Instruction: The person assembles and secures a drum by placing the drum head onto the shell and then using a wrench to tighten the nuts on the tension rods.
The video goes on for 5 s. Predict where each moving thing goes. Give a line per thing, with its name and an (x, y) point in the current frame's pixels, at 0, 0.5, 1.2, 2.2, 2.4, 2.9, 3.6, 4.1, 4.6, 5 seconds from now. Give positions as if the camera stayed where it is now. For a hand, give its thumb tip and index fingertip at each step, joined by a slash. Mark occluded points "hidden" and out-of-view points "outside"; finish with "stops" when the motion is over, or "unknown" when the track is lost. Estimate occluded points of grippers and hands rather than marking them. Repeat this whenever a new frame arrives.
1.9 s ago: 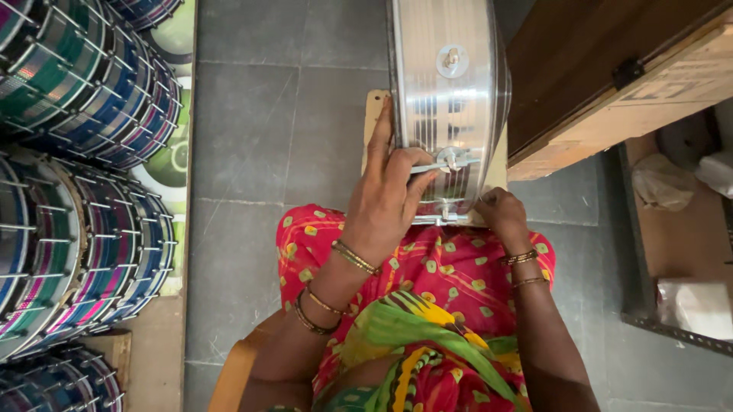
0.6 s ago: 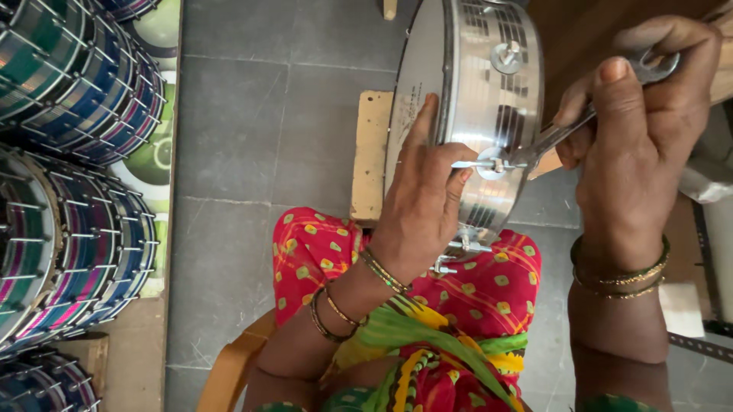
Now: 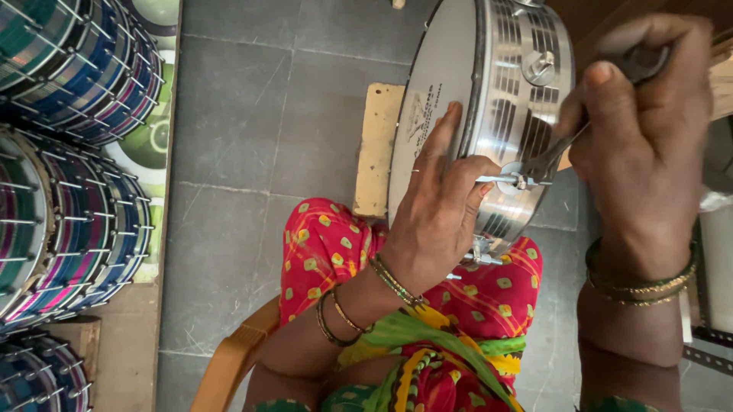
silver metal snare drum: (486, 126) (477, 117) (484, 124) (492, 129) (495, 127) (483, 125) (483, 122) (495, 120) (466, 117) (473, 125)
steel open-ended wrench: (590, 120) (544, 189) (581, 123) (605, 203) (658, 210) (548, 238) (589, 115) (536, 184) (647, 117) (539, 99)
hooked metal tension rod: (504, 180) (489, 143) (492, 183) (494, 180) (499, 179) (493, 176) (488, 160) (495, 154) (457, 141) (473, 171)
left hand: (484, 187)/(490, 160) (470, 152)/(476, 131) (477, 187)/(478, 165) (476, 183)/(480, 165) (480, 185)/(481, 165) (477, 180)/(477, 158) (478, 165)/(476, 143) (476, 154)/(476, 131) (449, 146)/(437, 124) (467, 179)/(453, 153)
right hand: (595, 60)/(612, 55) (523, 178)/(530, 176) (590, 68)/(603, 42) (619, 190)/(652, 175) (639, 207)/(641, 197) (528, 263)/(534, 254) (599, 65)/(620, 51) (491, 228)/(501, 217) (727, 92)/(660, 136) (541, 49)/(541, 18)

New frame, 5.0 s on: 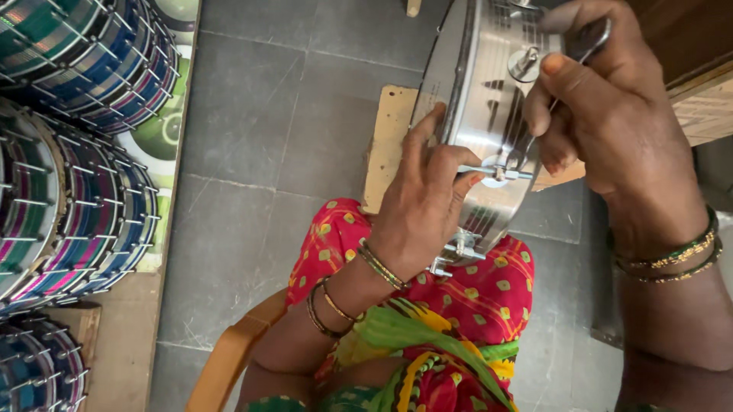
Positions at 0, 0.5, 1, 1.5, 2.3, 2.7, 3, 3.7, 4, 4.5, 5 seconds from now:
silver metal snare drum: (487, 126) (489, 125) (496, 116) (501, 125) (499, 123) (502, 132) (511, 135) (503, 129) (500, 129) (518, 134) (516, 130)
steel open-ended wrench: (552, 103) (554, 111) (541, 194) (645, 153) (583, 160) (593, 215) (587, 124) (567, 123) (501, 219) (581, 124) (547, 198)
hooked metal tension rod: (484, 171) (485, 171) (488, 168) (490, 157) (494, 159) (488, 155) (497, 175) (495, 173) (482, 161) (498, 180) (495, 180)
left hand: (478, 178)/(466, 153) (480, 178)/(469, 153) (481, 172)/(470, 150) (479, 163)/(470, 141) (485, 163)/(475, 141) (478, 159)/(471, 137) (488, 177)/(479, 154) (489, 178)/(476, 155) (476, 162)/(467, 138) (490, 182)/(479, 160) (486, 180)/(476, 155)
right hand: (556, 55)/(558, 27) (548, 79)/(561, 46) (527, 175)/(531, 173) (722, 130)/(662, 148) (577, 147)/(604, 132) (611, 228)/(575, 220) (609, 77)/(613, 58) (578, 82)/(582, 69) (480, 256)/(485, 264) (605, 73)/(613, 45) (551, 177)/(558, 162)

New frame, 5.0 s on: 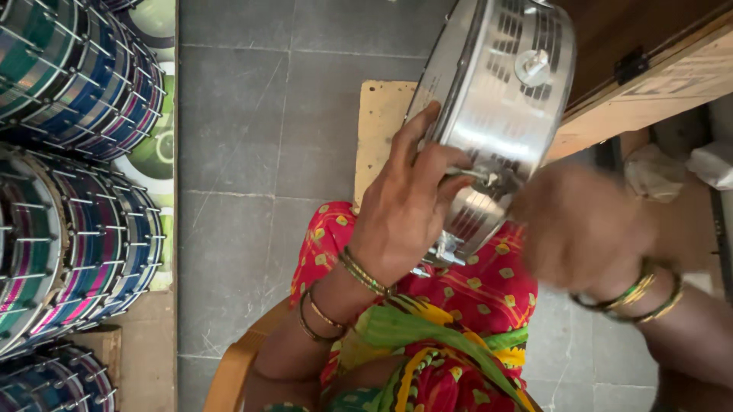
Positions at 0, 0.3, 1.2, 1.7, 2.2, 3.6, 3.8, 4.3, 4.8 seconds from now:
silver metal snare drum: (493, 120) (483, 123) (478, 120) (471, 127) (469, 123) (466, 117) (469, 117) (475, 120) (485, 122)
steel open-ended wrench: (527, 192) (595, 198) (489, 204) (536, 94) (490, 208) (610, 105) (529, 95) (532, 101) (599, 198)
hooked metal tension rod: (475, 174) (466, 151) (464, 145) (460, 163) (454, 152) (454, 158) (461, 166) (471, 170) (473, 163)
left hand: (466, 175)/(453, 150) (457, 157)/(446, 136) (455, 149)/(445, 130) (453, 165)/(439, 144) (445, 154)/(430, 132) (448, 162)/(431, 142) (455, 172)/(440, 150) (465, 175)/(449, 152) (461, 166)/(453, 145)
right hand: (529, 169)/(535, 153) (572, 201)/(560, 189) (467, 249)/(471, 251) (538, 41)/(538, 23) (468, 241)/(475, 249) (597, 88)/(642, 23) (528, 36)/(526, 7) (533, 51)/(531, 10) (611, 204)/(665, 136)

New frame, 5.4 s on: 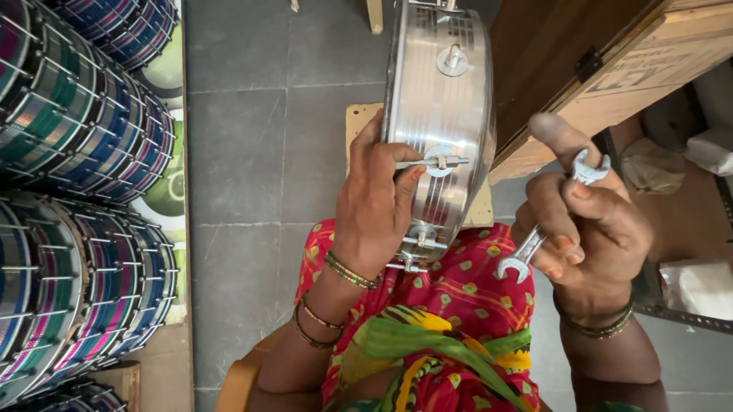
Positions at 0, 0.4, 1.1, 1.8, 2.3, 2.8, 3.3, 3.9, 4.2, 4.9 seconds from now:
silver metal snare drum: (439, 128) (438, 129) (429, 130) (425, 136) (427, 134) (416, 127) (396, 120) (400, 117) (404, 115) (408, 120)
steel open-ended wrench: (552, 217) (544, 218) (503, 112) (471, 116) (612, 166) hidden hidden hidden hidden hidden
hooked metal tension rod: (427, 162) (426, 162) (428, 170) (426, 173) (419, 168) (398, 165) (383, 159) (390, 155) (395, 155) (402, 158)
left hand: (420, 165)/(409, 150) (419, 164)/(408, 150) (422, 174)/(407, 159) (423, 177)/(407, 160) (410, 170)/(401, 154) (387, 170)/(365, 135) (370, 165)/(321, 114) (381, 167)/(334, 114) (387, 165)/(338, 110) (390, 166)/(342, 109)
right hand: (582, 186)/(538, 131) (579, 190)/(536, 156) (512, 71)/(487, 75) (472, 85)/(458, 99) (623, 168)/(581, 149) (472, 162)/(469, 171) (544, 119)/(545, 106) (424, 161)/(426, 143) (435, 160)/(426, 142) (443, 165)/(432, 148)

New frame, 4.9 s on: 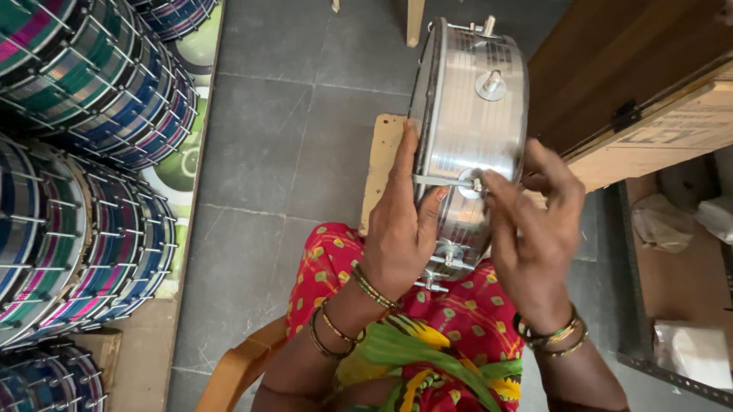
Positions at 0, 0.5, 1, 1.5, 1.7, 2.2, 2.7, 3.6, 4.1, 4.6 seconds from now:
hooked metal tension rod: (454, 183) (459, 184) (460, 181) (472, 184) (465, 185) (466, 186) (476, 183) (522, 160) (560, 112) hidden
left hand: (441, 189)/(406, 126) (442, 188)/(412, 125) (441, 186)/(412, 130) (451, 191)/(423, 131) (446, 191)/(419, 144) (451, 195)/(419, 169) (440, 191)/(425, 153) (433, 202)/(469, 174) (436, 193)/(459, 170) (429, 196)/(453, 175)
right hand: (490, 196)/(484, 178) (480, 229)/(494, 187) (499, 245)/(502, 209) (515, 233)/(518, 199) (507, 202)/(511, 179) (505, 195)/(512, 180) (510, 184)/(515, 165) (544, 145)/(547, 124) (567, 121)/(563, 89) outside

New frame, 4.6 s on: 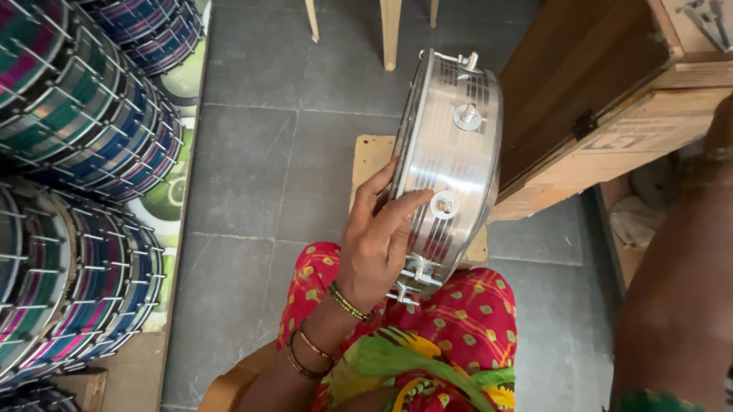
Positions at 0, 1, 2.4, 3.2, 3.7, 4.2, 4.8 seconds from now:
silver metal snare drum: (447, 169) (441, 153) (444, 177) (438, 179) (437, 170) stops
steel open-ended wrench: hidden hidden hidden hidden (584, 155) (566, 123) (501, 110)
left hand: (406, 211)/(426, 189) (428, 221)/(411, 208) (428, 151)/(422, 142) (431, 154)/(424, 142) (432, 149)/(424, 135) (434, 151)/(429, 137) (445, 151)/(435, 133)
right hand: (703, 34)/(715, 23) (444, 242)/(454, 223) (459, 218)/(467, 213) (451, 217)/(457, 207) (597, 140)/(594, 149) (601, 110)/(573, 132) (513, 65)/(497, 106)

